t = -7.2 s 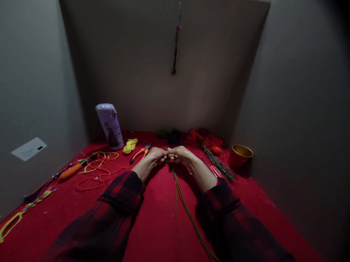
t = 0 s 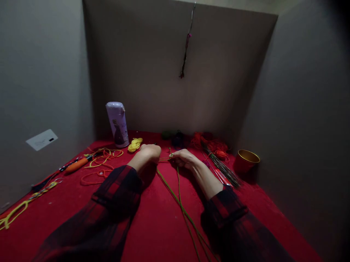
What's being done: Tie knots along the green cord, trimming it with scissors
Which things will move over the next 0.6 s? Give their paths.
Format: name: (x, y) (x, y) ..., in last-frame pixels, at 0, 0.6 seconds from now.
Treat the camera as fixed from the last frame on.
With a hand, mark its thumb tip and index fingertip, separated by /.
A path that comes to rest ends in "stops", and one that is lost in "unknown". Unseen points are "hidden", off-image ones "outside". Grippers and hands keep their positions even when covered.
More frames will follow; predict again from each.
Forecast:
left hand: (156, 162)/(158, 158) (169, 157)/(173, 155)

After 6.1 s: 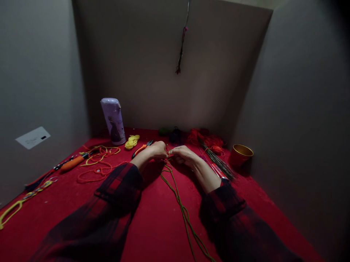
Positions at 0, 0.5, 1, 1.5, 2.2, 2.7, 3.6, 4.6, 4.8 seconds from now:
green cord: (175, 188) (175, 188) (175, 188) (175, 189) (175, 190) (176, 192) (173, 186) (185, 190) (183, 193)
left hand: (167, 157)/(164, 158) (171, 153)/(170, 156) unknown
right hand: (171, 153)/(175, 154) (170, 154)/(174, 155) (170, 155)/(174, 156) (170, 154)/(173, 155) (170, 155)/(175, 157) (171, 170)/(174, 171) (172, 158)/(171, 159) (178, 152)/(180, 157) (222, 190)/(226, 196)

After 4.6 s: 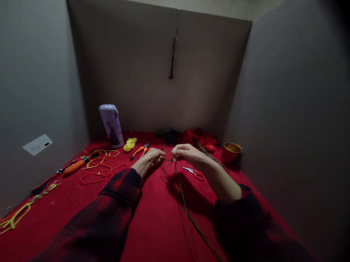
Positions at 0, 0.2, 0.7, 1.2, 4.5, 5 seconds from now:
green cord: (180, 186) (177, 189) (172, 187) (173, 186) (161, 177) (163, 171)
right hand: (173, 153)/(174, 157) (204, 181)/(208, 186) (181, 150)/(183, 156) (162, 152)/(164, 158) (168, 190)/(170, 196) (177, 154)/(182, 163)

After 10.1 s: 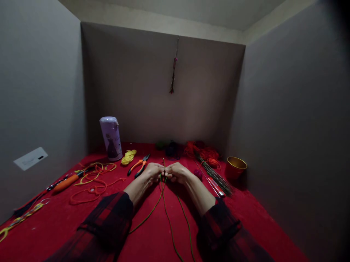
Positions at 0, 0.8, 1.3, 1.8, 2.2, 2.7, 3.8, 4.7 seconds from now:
green cord: (164, 188) (163, 189) (165, 196) (164, 189) (164, 189) (164, 190) (164, 196) (165, 197)
left hand: (165, 169)/(165, 170) (163, 172)/(164, 173) (167, 180)/(170, 182) (163, 168)/(164, 170) (165, 170)/(165, 172) (166, 172)/(165, 174) (167, 167)/(164, 170) (165, 171)/(165, 173)

